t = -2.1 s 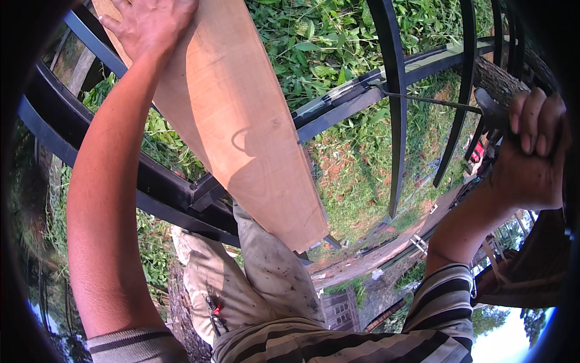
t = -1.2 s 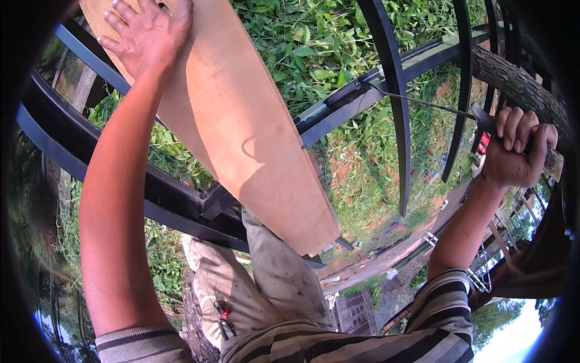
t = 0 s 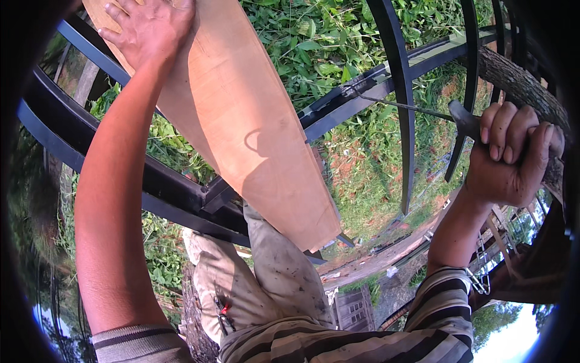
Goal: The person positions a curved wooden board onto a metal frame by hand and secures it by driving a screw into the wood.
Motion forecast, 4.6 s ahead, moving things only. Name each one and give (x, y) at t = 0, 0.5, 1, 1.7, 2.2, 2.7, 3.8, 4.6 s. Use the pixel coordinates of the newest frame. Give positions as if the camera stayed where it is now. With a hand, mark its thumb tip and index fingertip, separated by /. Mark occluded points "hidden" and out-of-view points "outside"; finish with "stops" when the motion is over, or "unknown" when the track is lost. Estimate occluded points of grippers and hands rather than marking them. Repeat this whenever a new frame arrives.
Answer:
long-handled paint roller: (449, 117) (432, 141) (409, 128) (421, 137) (417, 136) (403, 172) (415, 176) (436, 189)
right hand: (550, 137)/(534, 150) (545, 168)/(514, 187) (530, 146)/(496, 168) (542, 163)/(508, 186) (432, 217)/(443, 213) (390, 277)/(414, 268) (509, 255)/(477, 235) (535, 259)/(497, 258)

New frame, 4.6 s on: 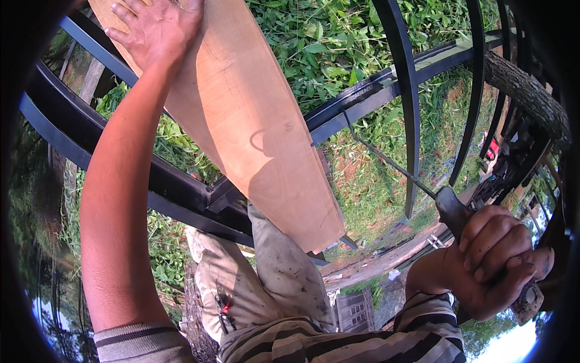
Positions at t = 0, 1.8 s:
long-handled paint roller: (435, 195) (471, 58)

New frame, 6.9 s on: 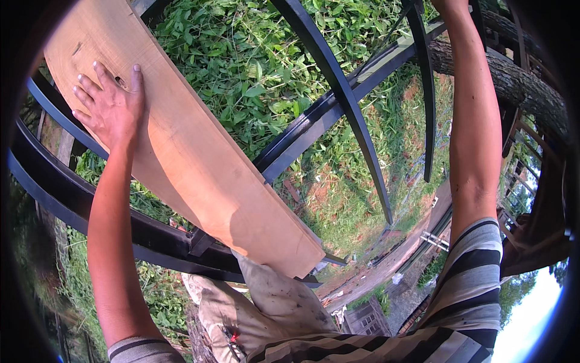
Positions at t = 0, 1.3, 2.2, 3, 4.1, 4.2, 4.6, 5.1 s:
stack of wooden planks: (161, 123) (161, 123) (161, 123) (161, 123) (223, 151) (220, 157) (232, 184) (251, 206)
long-handled paint roller: (399, 23) hidden outside outside (309, 330) (313, 322) (323, 308) (320, 304)

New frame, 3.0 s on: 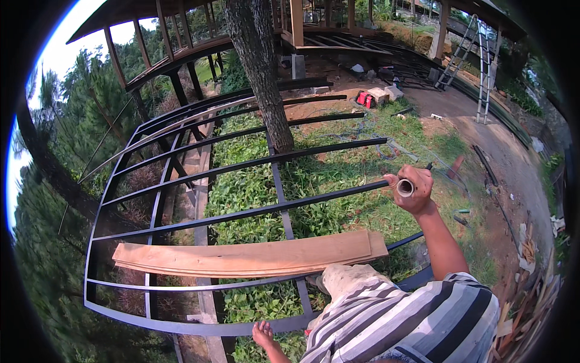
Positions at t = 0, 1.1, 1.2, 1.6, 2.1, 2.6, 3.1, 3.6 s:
stack of wooden planks: (254, 259) (288, 266) (290, 268) (302, 264) (317, 259) (311, 245) (295, 238) (308, 221)
long-handled paint roller: (405, 187) (404, 268) (404, 263) (402, 251) (407, 253) (410, 252) (409, 260) (415, 249)
left hand: (254, 325)/(258, 322) (307, 269)/(309, 282) (306, 271)/(309, 284) (310, 258)/(301, 266) (347, 245)/(338, 254) (338, 229)/(331, 236) (329, 233)/(315, 221) (354, 228)/(346, 227)
right hand: (385, 176)/(404, 184) (401, 269)/(402, 266) (400, 265)/(403, 263) (400, 251)/(402, 249) (406, 252)/(408, 252) (407, 252)/(412, 252) (409, 260)/(411, 259) (415, 250)/(415, 248)

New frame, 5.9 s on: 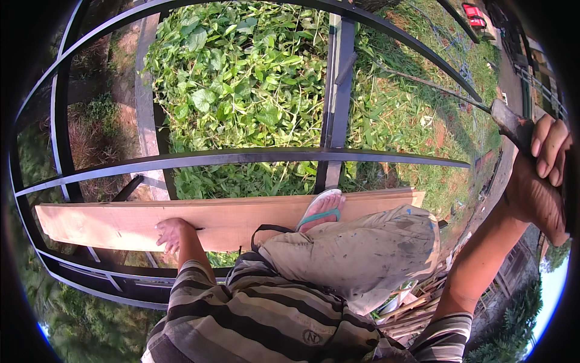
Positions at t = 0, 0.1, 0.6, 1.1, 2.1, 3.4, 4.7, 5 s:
long-handled paint roller: (485, 108) (489, 99) (327, 43) (259, 81) (205, 115) (275, 55) (263, 111) (280, 59)

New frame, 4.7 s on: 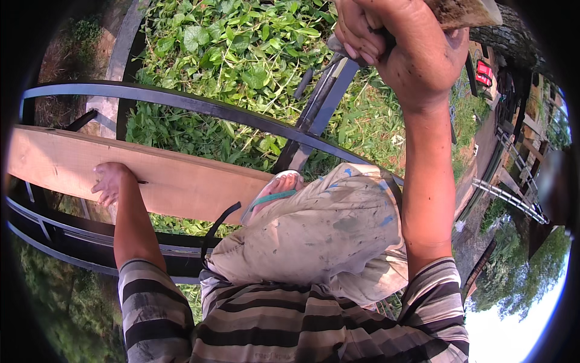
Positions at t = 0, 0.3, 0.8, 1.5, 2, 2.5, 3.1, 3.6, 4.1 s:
long-handled paint roller: (337, 45) (377, 9) (359, 58) (367, 2) outside outside outside outside outside
right hand: outside/(379, 11) (311, 3)/outside outside outside unknown

